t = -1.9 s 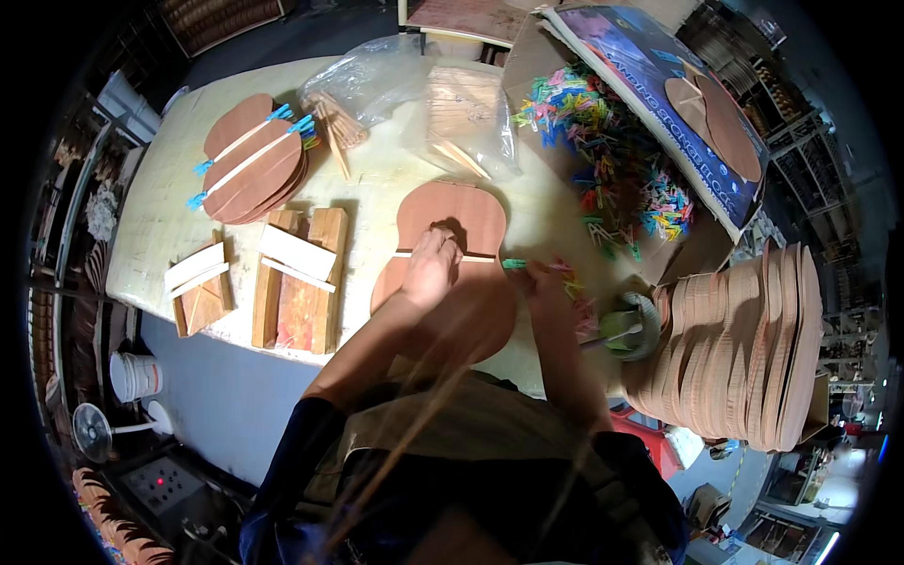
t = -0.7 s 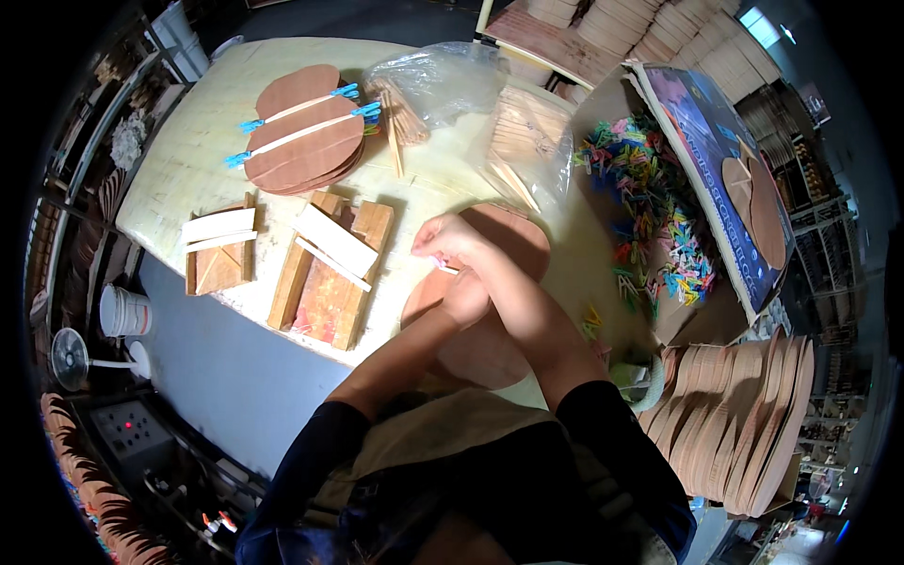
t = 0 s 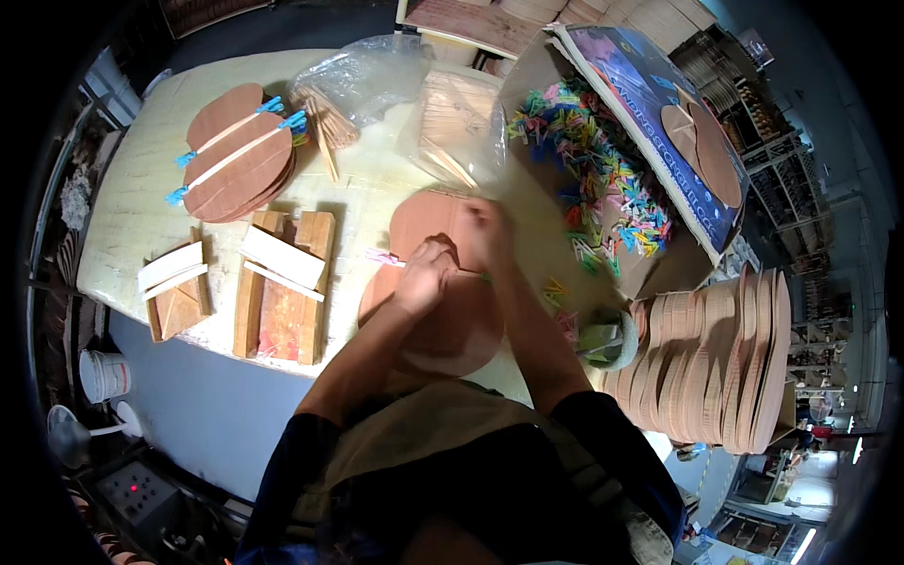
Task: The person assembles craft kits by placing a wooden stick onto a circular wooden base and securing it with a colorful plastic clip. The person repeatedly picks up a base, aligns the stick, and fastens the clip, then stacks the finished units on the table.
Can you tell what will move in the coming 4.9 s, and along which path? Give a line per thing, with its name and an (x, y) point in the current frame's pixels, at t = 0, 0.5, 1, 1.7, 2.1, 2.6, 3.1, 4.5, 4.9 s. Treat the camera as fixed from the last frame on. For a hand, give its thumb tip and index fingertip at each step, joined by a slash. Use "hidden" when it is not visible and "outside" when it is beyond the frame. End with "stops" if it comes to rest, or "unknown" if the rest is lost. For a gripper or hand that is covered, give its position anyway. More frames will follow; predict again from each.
long wooden stick: (174, 282) (174, 282) (185, 293) (287, 288) (425, 317) (434, 315) (431, 315) hidden (432, 315)
yellow plastic clip: hidden hidden hidden hidden (523, 299) (514, 322) stops
left hand: (447, 270)/(451, 269) (341, 262)/(335, 249) (173, 299)/(179, 301) (296, 284)/(291, 282) (419, 318)/(418, 316) (439, 316)/(438, 313) (437, 317)/(438, 314) (440, 305)/(442, 295) (442, 316)/(442, 313)
right hand: (467, 214)/(471, 203) (525, 295)/(530, 285) (530, 284)/(529, 282) (517, 284)/(526, 283) (533, 294)/(533, 291) (526, 323)/(520, 323) (528, 317)/(524, 320) (341, 295)/(339, 295) (432, 243)/(434, 233)

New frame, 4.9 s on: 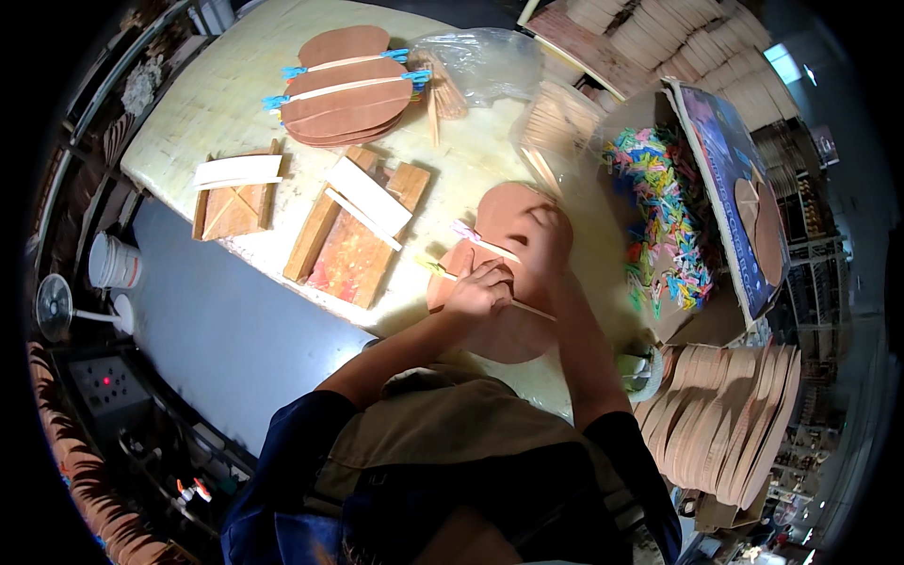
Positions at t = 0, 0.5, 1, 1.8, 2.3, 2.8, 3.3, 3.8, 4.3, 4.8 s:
guitar-shaped wooden panel: (506, 271) (506, 271) (409, 112) (344, 78) stops
guitar-shaped wooden panel: (777, 427) (777, 427) (777, 427) (762, 419) (782, 440) (719, 342) (515, 269) stops
short wooden stick: (506, 254) (506, 254) (414, 88) (345, 57) stops
long wooden stick: (494, 297) (494, 297) (403, 132) (345, 81) stops
short wooden stick: (363, 219) (363, 219) (363, 219) (363, 219) (363, 219) (363, 219) (363, 219) (359, 221) (377, 183) (512, 253)
green plastic clip: (560, 278) (560, 278) (484, 101) (398, 54) stops
pink plastic clip: (466, 232) (466, 232) (348, 76) (295, 63) stops
yellow plastic clip: (563, 323) (563, 323) (498, 148) (418, 77) stops
yellow-green plastic clip: (431, 264) (431, 264) (313, 120) (272, 92) stops
left hand: (504, 300)/(505, 298) (435, 316)/(428, 305) (348, 174)/(343, 165) (449, 184)/(451, 161) (705, 476)/(749, 473) (655, 351)/(666, 316) (462, 252)/(450, 230) (336, 219)/(343, 224) (373, 193)/(373, 194) (526, 257)/(527, 257)
right hand: (514, 231)/(520, 223) (795, 408)/(815, 411) (725, 444)/(728, 447) (750, 477)/(750, 478) (755, 492)/(756, 492) (697, 446)/(714, 438) (566, 313)/(585, 303) (586, 283)/(592, 276) (576, 306)/(583, 303) (576, 292)/(568, 287)

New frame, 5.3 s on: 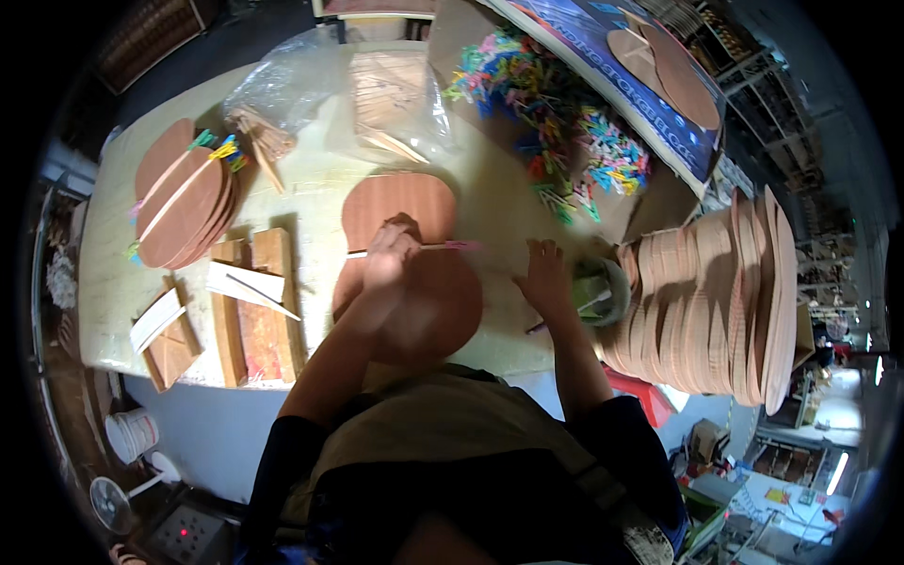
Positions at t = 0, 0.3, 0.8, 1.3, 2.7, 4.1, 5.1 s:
long wooden stick: hidden hidden hidden hidden (172, 317) (408, 295) (410, 299)
pink plastic clip: hidden hidden (426, 190) (367, 194) (347, 263) stops
white plastic clip: hidden hidden hidden hidden hidden (530, 216) (397, 235)
left hand: (410, 249)/(412, 248) (416, 245)/(416, 246) (416, 247)/(417, 248) (426, 243)/(427, 237) (167, 326)/(173, 327) (414, 294)/(413, 292) (425, 298)/(421, 295)
right hand: (518, 270)/(529, 248) (531, 276)/(539, 268) (434, 203)/(426, 198) (361, 203)/(367, 195) (512, 267)/(513, 268) (503, 274)/(493, 275) (392, 231)/(387, 219)

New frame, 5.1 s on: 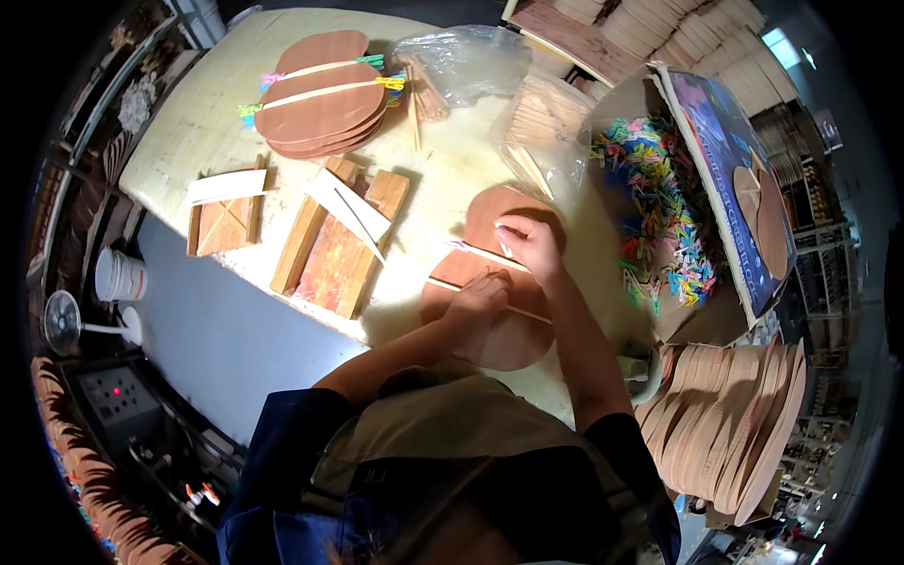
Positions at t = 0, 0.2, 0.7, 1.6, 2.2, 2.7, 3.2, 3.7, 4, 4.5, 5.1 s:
guitar-shaped wooden panel: (497, 278) (497, 278) (497, 278) (337, 68) (310, 82) stops
guitar-shaped wooden panel: (777, 431) (777, 431) (777, 431) (784, 440) (543, 300) (492, 274) (492, 273) (492, 273) (492, 273) (486, 276) (483, 272)
short wooden stick: (501, 260) (501, 260) (501, 260) (331, 39) (302, 63) stops
long wooden stick: (490, 302) (485, 300) (500, 307) (338, 74) (308, 83) stops
short wooden stick: (359, 226) (359, 226) (359, 226) (359, 226) (359, 226) (359, 226) (363, 233) (370, 244) (412, 264) (469, 264) (488, 255)
pink plastic clip: (557, 281) (557, 281) (557, 281) (395, 25) (351, 45) stops
pink plastic clip: (456, 243) (456, 243) (456, 243) (267, 60) (253, 83) stops
pink plastic clip: hidden hidden (564, 332) (425, 54) (375, 60) stops
white plastic clip: (504, 243) (426, 263) (439, 284) (250, 106) (241, 113) stops
left hand: (502, 307)/(501, 303) (504, 311)/(508, 305) (483, 315)/(488, 308) (296, 133)/(292, 128) (314, 182)/(309, 187) (349, 231)/(340, 248) (339, 264)/(332, 279) (344, 245)/(345, 234) (395, 264)/(397, 255) (450, 261)/(454, 260) (470, 255)/(476, 251)
right hand: (499, 237)/(500, 225) (425, 249)/(421, 248) (554, 263)/(551, 236) (791, 506)/(788, 495) (613, 371)/(612, 362) (550, 330)/(558, 322) (388, 272)/(399, 268) (421, 266)/(420, 269) (468, 273)/(465, 275) (531, 318)/(529, 328) (607, 282)/(623, 269)

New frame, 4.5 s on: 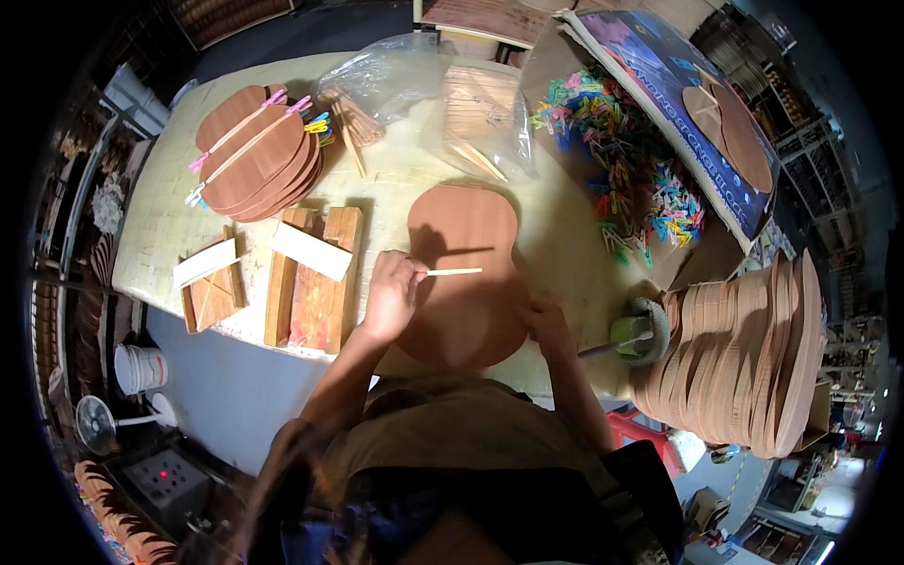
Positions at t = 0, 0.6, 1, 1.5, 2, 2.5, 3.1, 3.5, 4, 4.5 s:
short wooden stick: (431, 273) (450, 258) (456, 259) (456, 260) (456, 258) (457, 259) (457, 260) (456, 259) stops
white plastic clip: hidden hidden (594, 247) (529, 263) (544, 273) (533, 267) (519, 259) stops
white plastic clip: hidden hidden hidden hidden hidden hidden hidden hidden (486, 220) (460, 219)
left hand: (416, 274)/(419, 271) (436, 262)/(440, 257) (451, 261)/(452, 259) (451, 262)/(453, 263) (452, 261)/(453, 262) (451, 262)/(452, 262) (449, 263)/(450, 264) (450, 262)/(453, 261) (452, 260)/(453, 261) (457, 258)/(458, 257)
right hand: (518, 306)/(519, 316) (593, 247)/(606, 230) (589, 258)/(597, 247) (544, 261)/(541, 259) (554, 261)/(565, 265) (542, 252)/(558, 261) (533, 256)/(527, 254) (590, 255)/(604, 251) (506, 224)/(507, 216) (453, 222)/(476, 217)

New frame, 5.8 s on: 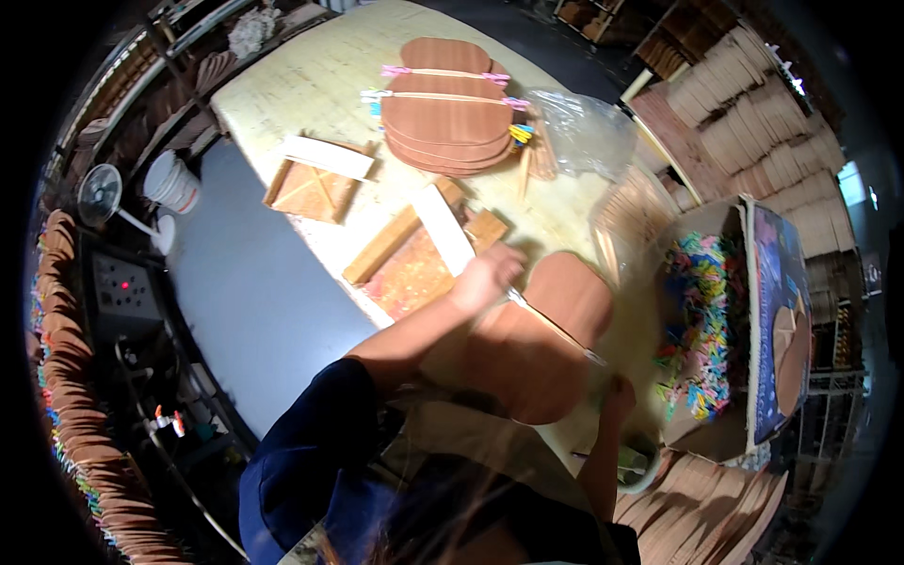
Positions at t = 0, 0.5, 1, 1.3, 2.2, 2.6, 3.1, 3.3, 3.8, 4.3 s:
long wooden stick: hidden (327, 173) (382, 167) (521, 347) (528, 359) (529, 358) (539, 365) (529, 358) stops
yellow plastic clip: hidden hidden hidden hidden hidden hidden hidden hidden (603, 325) (568, 308)
left hand: (509, 266)/(512, 261) (317, 171)/(321, 177) (376, 189)/(376, 187) (512, 339)/(515, 338) (527, 358)/(526, 357) (529, 361)/(528, 358) (538, 361)/(535, 360) (538, 372)/(537, 365) (534, 370)/(535, 361) (533, 367)/(540, 355)
right hand: (613, 378)/(616, 375) (589, 414)/(605, 413) (577, 420)/(585, 417) (574, 421)/(580, 422) (592, 404)/(587, 401) (587, 404)/(583, 401) (641, 362)/(646, 360) (635, 357)/(640, 355) (617, 328)/(613, 318) (561, 310)/(568, 295)

